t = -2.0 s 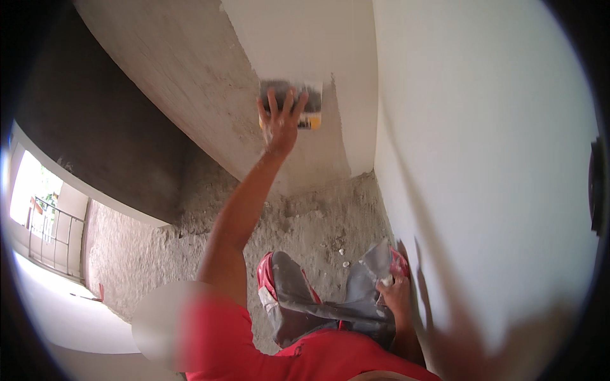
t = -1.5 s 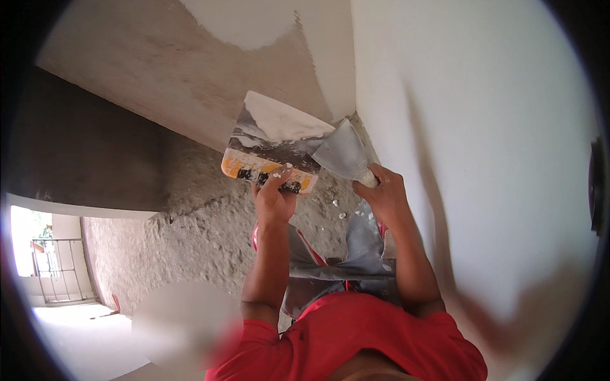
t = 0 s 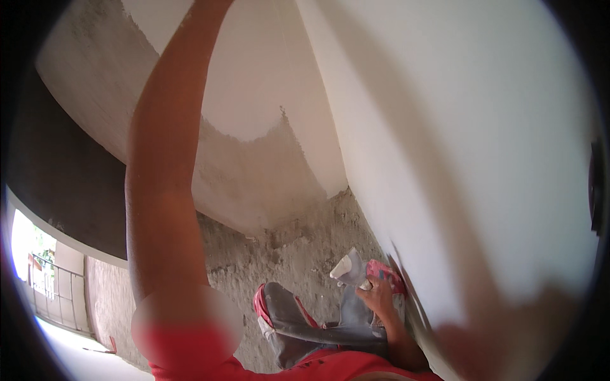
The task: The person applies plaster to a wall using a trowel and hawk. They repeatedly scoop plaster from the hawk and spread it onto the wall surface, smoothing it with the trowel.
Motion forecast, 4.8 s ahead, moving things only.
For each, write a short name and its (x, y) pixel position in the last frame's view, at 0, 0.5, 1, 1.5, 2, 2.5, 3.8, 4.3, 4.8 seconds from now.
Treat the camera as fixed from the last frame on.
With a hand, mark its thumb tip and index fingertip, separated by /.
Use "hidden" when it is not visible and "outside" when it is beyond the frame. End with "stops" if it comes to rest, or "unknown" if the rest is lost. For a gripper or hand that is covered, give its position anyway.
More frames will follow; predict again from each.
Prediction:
wide steel plastering trowel with yellow and black grip: (222, 47) (278, 131) (117, 11) (184, 90) (253, 163) hidden (186, 32) hidden outside
small metal putty knife: (350, 270) (358, 270) (364, 268) (362, 274) (363, 273) (351, 277) (402, 355) (380, 359) (387, 359)
left hand: outside (278, 142)/(292, 120) outside (168, 11)/outside (248, 174)/(259, 149) unknown
right hand: (357, 289)/(363, 283) (364, 287)/(370, 280) (367, 288)/(372, 281) (368, 292)/(374, 285) (368, 290)/(374, 281) (362, 301)/(371, 291) outside/(422, 376) outside outside

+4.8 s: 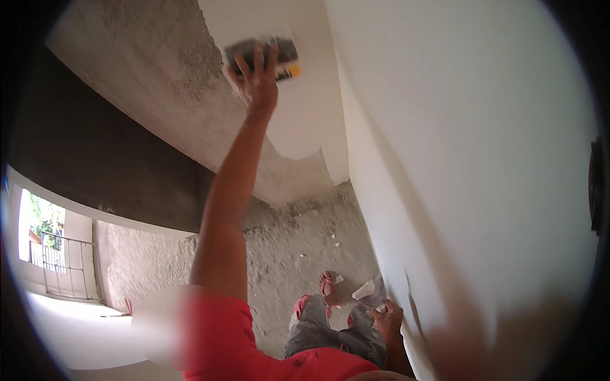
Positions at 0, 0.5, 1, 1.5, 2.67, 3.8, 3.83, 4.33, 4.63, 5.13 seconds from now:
wide steel plastering trowel with yellow and black grip: (263, 60) outside (275, 25) (295, 71) (258, 242) (347, 379) (348, 376) (360, 371) outside outside
small metal putty knife: (371, 293) (366, 286) (366, 290) (374, 295) (353, 299) outside outside outside outside outside
left hand: (263, 71)/(274, 46) outside outside (296, 83)/(307, 62) (251, 255)/(252, 252) (333, 373)/(353, 372) (334, 370)/(353, 371) (345, 365)/(369, 364) (337, 379)/outside (335, 378)/outside
right hand: (374, 311)/(380, 308) (369, 304)/(376, 301) (368, 308)/(374, 305) (374, 313)/(382, 311) (343, 318)/(352, 316) outside outside outside outside outside

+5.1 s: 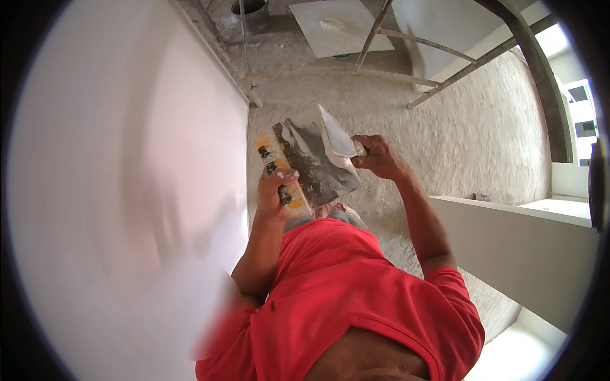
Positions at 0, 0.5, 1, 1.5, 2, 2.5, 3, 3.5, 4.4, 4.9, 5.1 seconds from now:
wide steel plastering trowel with yellow and black grip: (307, 167) (310, 126) (345, 164) (294, 118) (301, 99) (311, 95) (335, 87) (311, 84) (312, 85) (303, 93) (318, 109)
small metal putty knife: (339, 137) (384, 147) (375, 139) (357, 160) (327, 200) (331, 188) (334, 190) (334, 190) (339, 184) (339, 182) (340, 179)
left hand: (286, 177)/(289, 154) (313, 162)/(289, 127) (336, 173)/(349, 140) (289, 127)/(293, 113) (300, 102)/(304, 94) (311, 99)/(312, 96) (336, 90)/(338, 86) (312, 86)/(317, 82) (314, 88)/(318, 83) (304, 94)/(306, 91) (315, 107)/(317, 106)
right hand: (350, 159)/(346, 146) (398, 183)/(402, 176) (391, 168)/(397, 156) (355, 175)/(363, 176) (325, 206)/(330, 210) (329, 193)/(335, 195) (332, 195)/(339, 197) (333, 195)/(339, 196) (339, 190)/(346, 191) (340, 186)/(348, 186) (340, 185)/(347, 186)

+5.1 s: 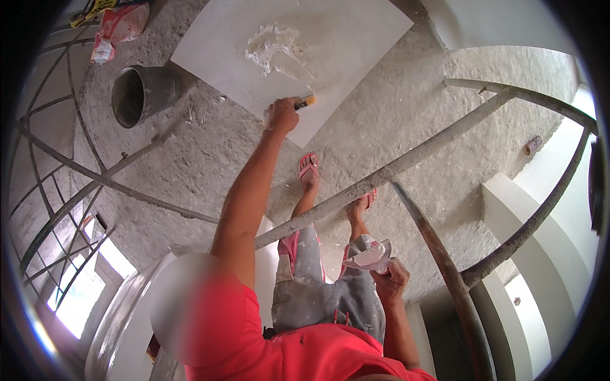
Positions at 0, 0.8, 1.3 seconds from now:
wide steel plastering trowel with yellow and black grip: (292, 106) (297, 109) (262, 85)
left hand: (286, 105)/(288, 99) (291, 115)/(301, 96) (261, 92)/(260, 89)

